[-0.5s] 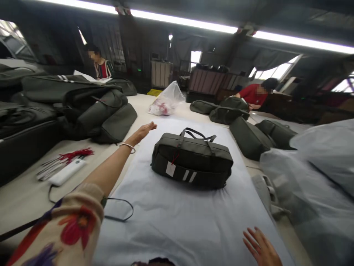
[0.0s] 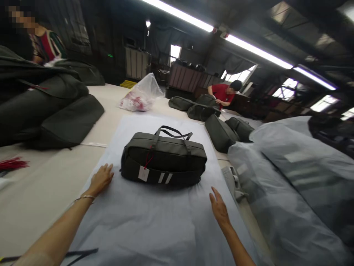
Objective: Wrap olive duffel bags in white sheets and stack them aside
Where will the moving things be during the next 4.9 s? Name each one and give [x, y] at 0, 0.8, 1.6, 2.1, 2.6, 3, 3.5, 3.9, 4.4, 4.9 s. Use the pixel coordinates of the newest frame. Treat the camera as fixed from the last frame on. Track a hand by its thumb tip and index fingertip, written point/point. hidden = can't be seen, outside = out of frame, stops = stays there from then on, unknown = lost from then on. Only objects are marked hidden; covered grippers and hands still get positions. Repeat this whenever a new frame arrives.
olive duffel bag with white stripes and tag: [164, 160] [164, 160] [164, 160] [168, 157] [166, 159] [168, 161] [164, 165] [168, 161] [166, 163] [169, 168]
left hand: [117, 170]/[116, 166] [120, 176]/[125, 169] [119, 166]/[126, 163] [173, 136]/[174, 137] unknown
right hand: [212, 194]/[213, 189] [204, 179]/[205, 175] [212, 166]/[211, 163] [181, 142]/[178, 139] [183, 144]/[183, 138] [189, 145]/[186, 140] [193, 138]/[193, 134] [199, 181]/[197, 176] outside outside

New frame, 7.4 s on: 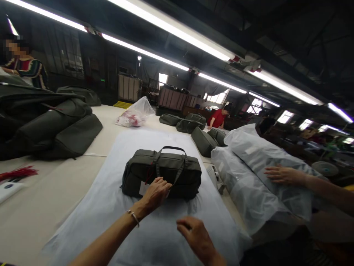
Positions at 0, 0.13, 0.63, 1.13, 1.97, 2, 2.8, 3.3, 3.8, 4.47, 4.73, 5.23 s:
olive duffel bag with white stripes and tag: [161, 174] [160, 169] [162, 167] [162, 167] [160, 167] [161, 166] [164, 159] [167, 160] [167, 160] [166, 161] [166, 161] [165, 165]
left hand: [165, 187]/[172, 183] [161, 176]/[166, 170] [161, 183]/[163, 181] [162, 183]/[162, 186] [160, 179]/[160, 180] [160, 179]/[161, 180] [162, 166]/[164, 166] [166, 165]/[169, 163] [168, 165]/[168, 166] [169, 166]/[168, 169] [166, 165]/[165, 167] [105, 162]/[100, 169]
right hand: [179, 228]/[176, 227] [175, 197]/[171, 194] [170, 177]/[171, 181] [170, 183]/[171, 184] [164, 165]/[165, 152] [164, 165]/[165, 152] [163, 152]/[164, 146] [164, 153]/[164, 146] stops

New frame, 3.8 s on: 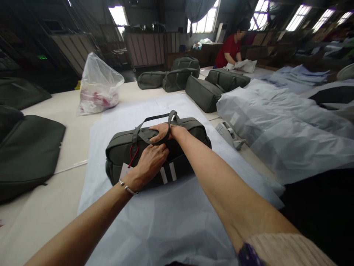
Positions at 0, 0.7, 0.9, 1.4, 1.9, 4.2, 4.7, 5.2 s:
olive duffel bag with white stripes and tag: [158, 151] [158, 154] [158, 155] [173, 152] [169, 156] hidden hidden [168, 161]
thin white wrapping sheet: [166, 192] [166, 192] [166, 192] [166, 192] [166, 192] [166, 192] [148, 147] [140, 137]
left hand: [163, 155]/[163, 158] [164, 157]/[165, 161] [159, 159]/[158, 163] [58, 197]/[58, 207] [35, 182]/[44, 182] unknown
right hand: [150, 142]/[148, 129] [151, 143]/[149, 129] [149, 143]/[148, 130] [152, 144]/[150, 130] [153, 151]/[150, 134] [162, 108]/[164, 101] [163, 103]/[164, 103] [156, 99]/[159, 100]

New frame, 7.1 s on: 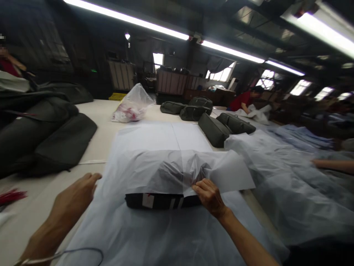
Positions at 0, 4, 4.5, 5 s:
left hand: [92, 188]/[100, 182] outside outside outside

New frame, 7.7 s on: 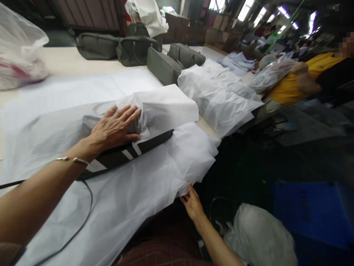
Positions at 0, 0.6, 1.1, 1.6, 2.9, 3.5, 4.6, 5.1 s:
thin white wrapping sheet: [130, 140] [128, 141] [124, 143] [107, 143] [111, 128] [108, 123] [107, 131] [101, 133]
left hand: [139, 134]/[140, 110] [139, 134]/[140, 110] [138, 135]/[140, 111] [137, 136]/[138, 112] [123, 107]/[121, 106] [123, 106]/[127, 107] [131, 134]/[136, 114] [125, 136]/[129, 136]
right hand: [190, 183]/[187, 183] [194, 190]/[194, 190] [184, 180]/[184, 178] [172, 149]/[174, 153] [136, 95]/[146, 106] [133, 102]/[122, 89] [145, 135]/[147, 137] [127, 120]/[135, 121]

